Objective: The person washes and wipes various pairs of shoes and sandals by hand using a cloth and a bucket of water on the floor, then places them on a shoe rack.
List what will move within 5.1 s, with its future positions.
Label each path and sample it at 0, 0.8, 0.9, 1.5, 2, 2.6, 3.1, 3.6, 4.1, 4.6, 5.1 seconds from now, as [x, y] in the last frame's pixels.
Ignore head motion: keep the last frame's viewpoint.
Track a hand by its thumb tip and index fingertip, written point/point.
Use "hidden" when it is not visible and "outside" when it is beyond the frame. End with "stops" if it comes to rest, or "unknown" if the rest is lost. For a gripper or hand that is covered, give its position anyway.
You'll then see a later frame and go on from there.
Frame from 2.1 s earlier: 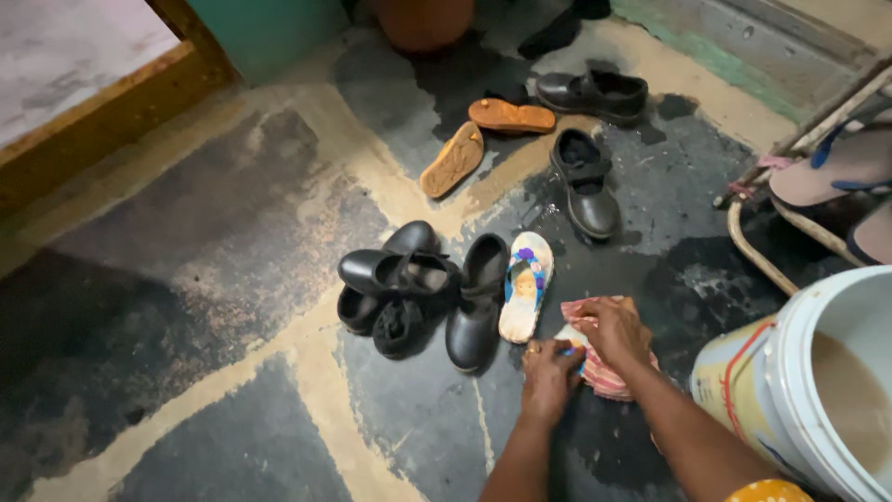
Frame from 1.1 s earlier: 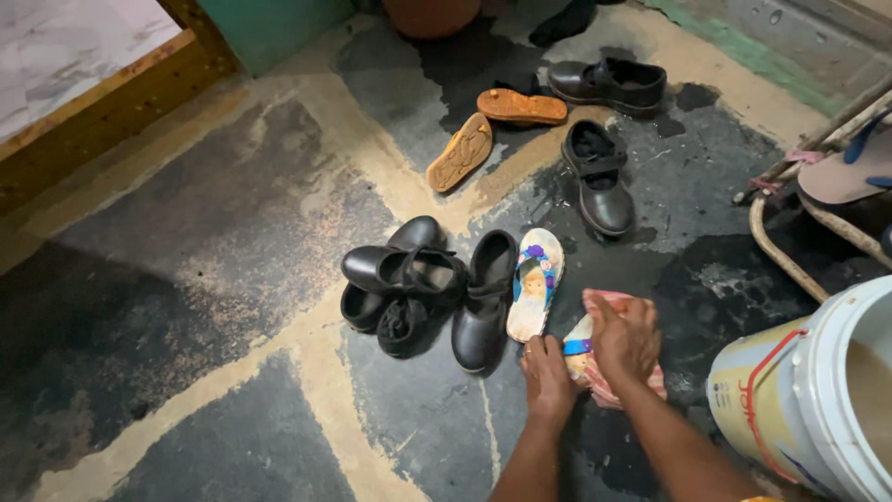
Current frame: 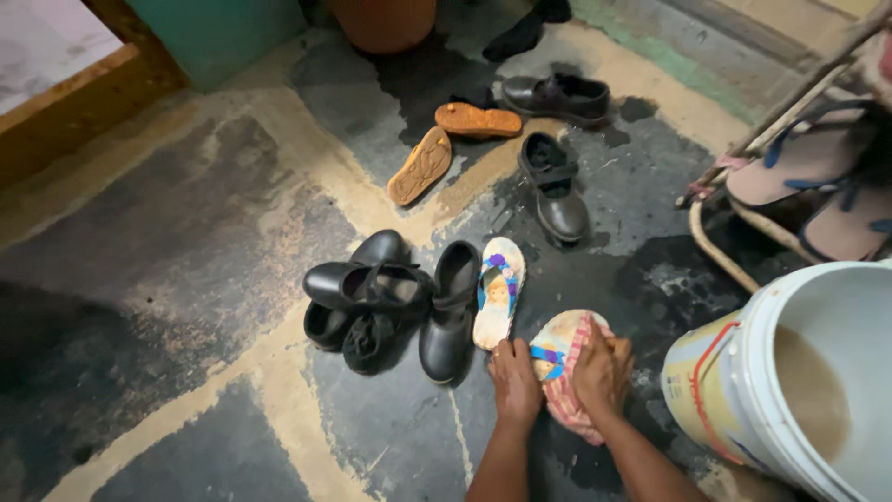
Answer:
pink striped cloth: [571, 390] [576, 366] [582, 384] [578, 368] [572, 383] [604, 426] [569, 337] [581, 325] [558, 321] [579, 342] [580, 395]
white flip-flop with blue straps: [559, 351] [549, 348] [565, 336] [548, 350] [560, 343] [563, 342] [559, 342] [542, 358] [553, 346] [552, 342] [565, 343]
left hand: [537, 368]/[526, 349] [553, 376]/[529, 344] [547, 376]/[530, 340] [548, 379]/[526, 346] [549, 371]/[529, 349] [556, 380]/[525, 349] [541, 379]/[524, 339] [557, 385]/[526, 343] [559, 388]/[528, 346] [558, 384]/[526, 343] [565, 381]/[530, 344]
right hand: [583, 346]/[589, 320] [550, 309]/[550, 305] [541, 333]/[541, 328] [538, 310]/[545, 304] [591, 332]/[598, 311] [618, 368]/[618, 353] [535, 360]/[528, 326] [540, 309]/[530, 287] [543, 332]/[532, 318] [588, 311]/[598, 290] [591, 371]/[597, 342]

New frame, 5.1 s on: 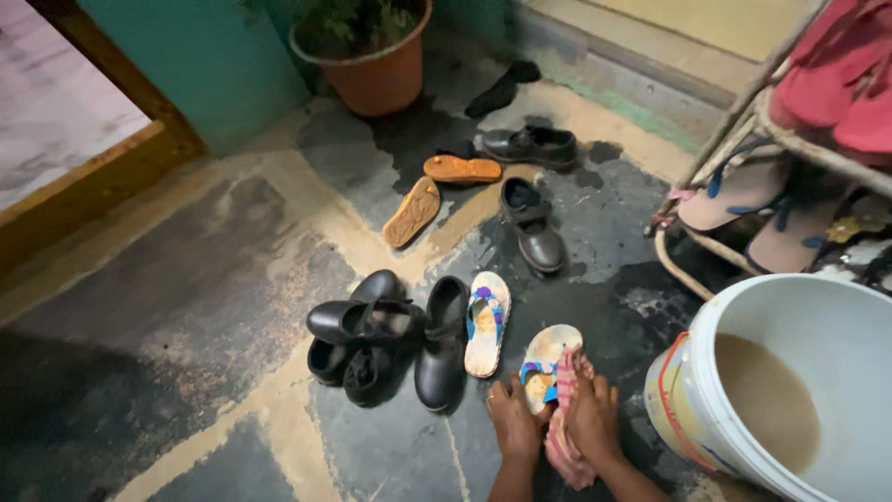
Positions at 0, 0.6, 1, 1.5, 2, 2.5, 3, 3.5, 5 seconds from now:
pink striped cloth: [566, 418] [560, 385] [571, 380] [584, 374] [584, 370] [579, 368] [574, 365] [571, 392] [564, 407]
white flip-flop with blue straps: [548, 368] [533, 384] [535, 378] [540, 381] [541, 373] [538, 375] [536, 373] [543, 366] [551, 368]
right hand: [574, 394]/[578, 365] [595, 345]/[602, 320] [531, 350]/[529, 331] [520, 340]/[533, 335] [524, 334]/[529, 325] [528, 333]/[534, 329] [534, 320]/[538, 318] [570, 338]/[579, 322] [519, 356]/[534, 346]

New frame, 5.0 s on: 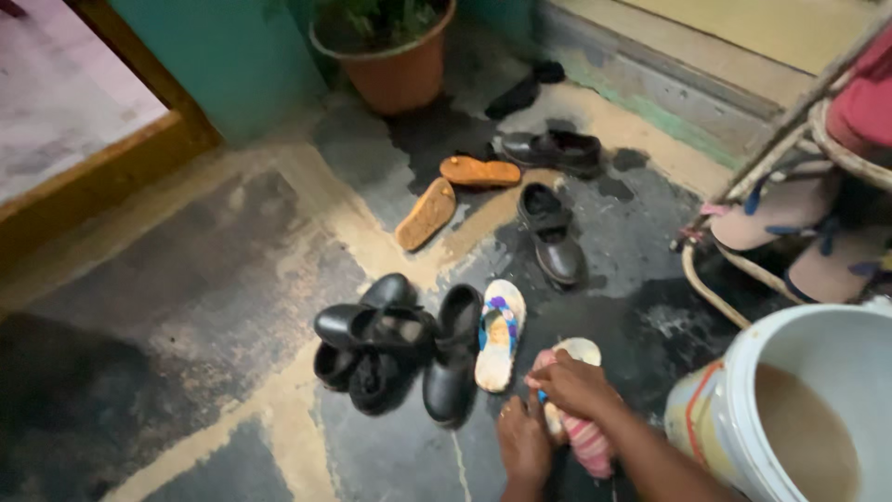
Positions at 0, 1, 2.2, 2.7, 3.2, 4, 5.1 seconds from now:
pink striped cloth: [580, 421] [600, 420] [604, 431] [600, 431] [602, 432] [604, 447] [599, 464]
white flip-flop with blue straps: [569, 379] [573, 380] [548, 369] [553, 376] [548, 374] [556, 378] [558, 383]
left hand: [551, 414]/[534, 378] [566, 422]/[538, 380] [535, 410]/[539, 373] stops
right hand: [535, 366]/[552, 355] [608, 366]/[617, 355] [565, 403]/[560, 379] [584, 453]/[563, 402] [574, 419]/[560, 390] [602, 475]/[578, 425] [597, 488]/[568, 450]

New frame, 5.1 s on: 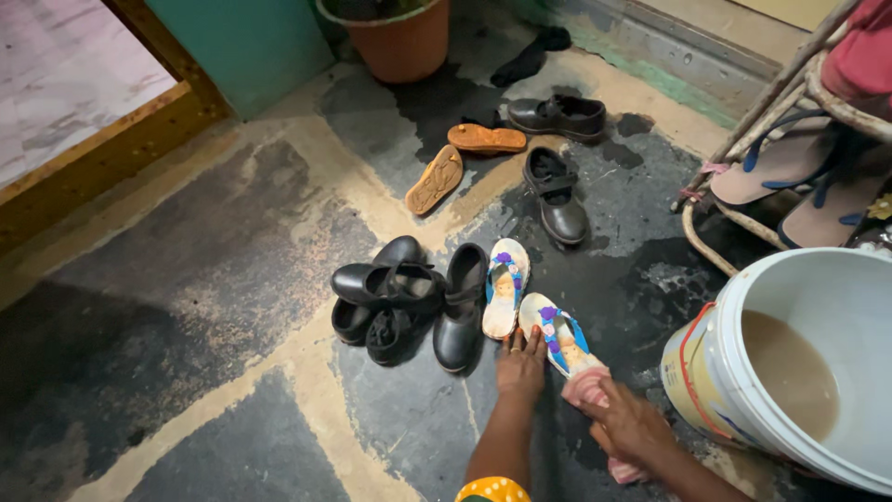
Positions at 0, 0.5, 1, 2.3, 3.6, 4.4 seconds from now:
pink striped cloth: [596, 407] [600, 413] [587, 346] [582, 330] [641, 424] [613, 415]
white flip-flop with blue straps: [560, 339] [560, 337] [562, 367] [559, 350] [566, 344] [560, 332]
left hand: [535, 359]/[543, 333] [539, 358]/[543, 332] [568, 379]/[541, 332] [578, 384]/[543, 332] [579, 380]/[544, 329] [542, 352]/[542, 327]
right hand: [595, 429]/[568, 395] [596, 419]/[573, 397] [529, 322]/[519, 306] [535, 302]/[527, 282] [628, 391]/[620, 380] [568, 385]/[566, 370]

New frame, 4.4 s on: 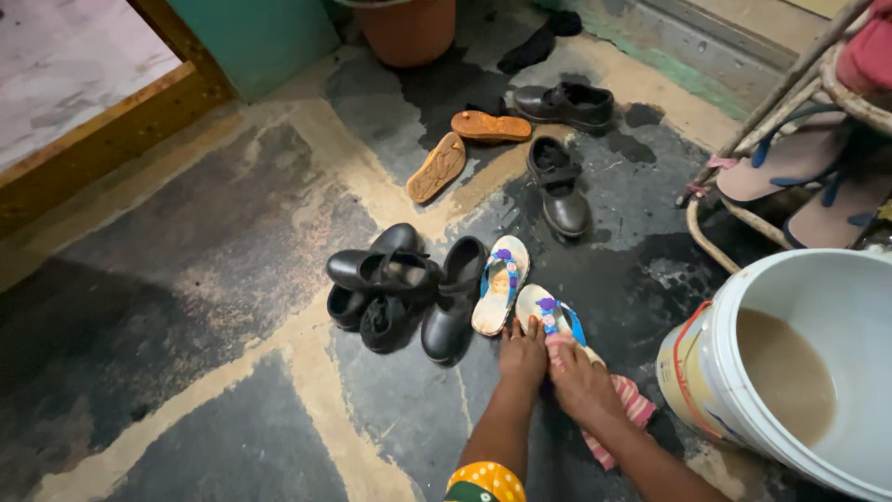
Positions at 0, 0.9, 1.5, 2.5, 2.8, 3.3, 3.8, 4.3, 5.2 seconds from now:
pink striped cloth: [608, 407] [609, 345] [805, 236] [788, 362] stops
white flip-flop with blue straps: [556, 325] [560, 318] [593, 300] [598, 278] [589, 283] [583, 310] [584, 268] [754, 218] outside
white flip-flop with blue straps: [500, 284] [500, 284] [500, 284] [500, 284] [503, 275] [505, 269] [513, 275] [601, 198] outside
left hand: [538, 344]/[539, 320] [566, 327]/[546, 310] [591, 296]/[571, 283] [599, 292]/[579, 267] [518, 310]/[499, 294] [502, 299]/[498, 298] [548, 285]/[498, 300] [613, 219]/[605, 236] outside
right hand: [563, 378]/[560, 363] [608, 355]/[602, 335] [857, 279]/[876, 242] [601, 329]/[628, 267] [585, 327]/[615, 277] [583, 352]/[608, 303] [581, 319]/[614, 268] [703, 282]/[801, 224] outside

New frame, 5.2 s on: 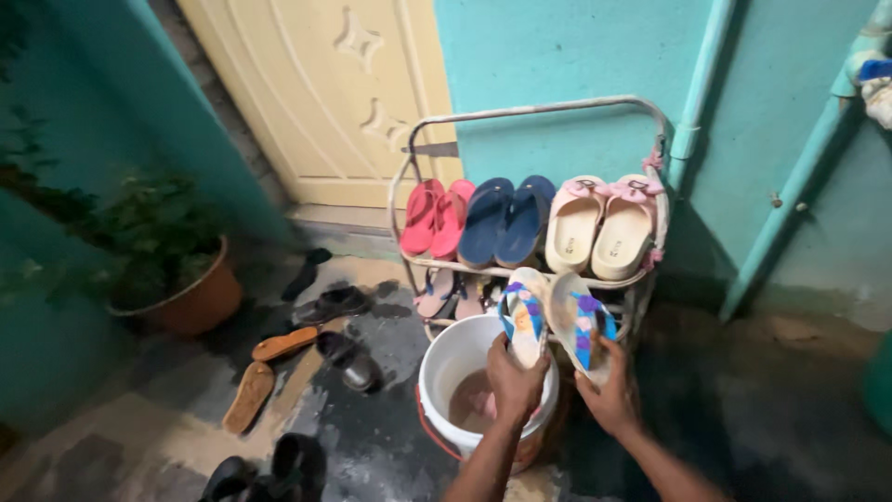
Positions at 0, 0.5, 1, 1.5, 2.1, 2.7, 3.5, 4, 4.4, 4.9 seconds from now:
white flip-flop with blue straps: [583, 326] [629, 364] [606, 332] [594, 320] [586, 320] [581, 312] stops
white flip-flop with blue straps: [524, 318] [588, 347] [573, 319] [556, 311] [550, 313] [538, 311] stops
left hand: [544, 354]/[505, 335] [592, 411]/[567, 359] [584, 335]/[547, 311] [574, 313]/[536, 299] [552, 318]/[525, 302] [475, 356]/[443, 326] [443, 389]/[409, 361] [429, 379]/[409, 353] [435, 371]/[421, 337] [440, 375]/[426, 341]
right hand: [579, 374]/[603, 339] [623, 404]/[641, 373] [616, 360]/[605, 335] [599, 324]/[600, 306] [580, 326]/[590, 307] [527, 345]/[530, 316] [519, 357]/[508, 320] [479, 357]/[465, 337] [458, 418]/[463, 420] [455, 432]/[458, 433]

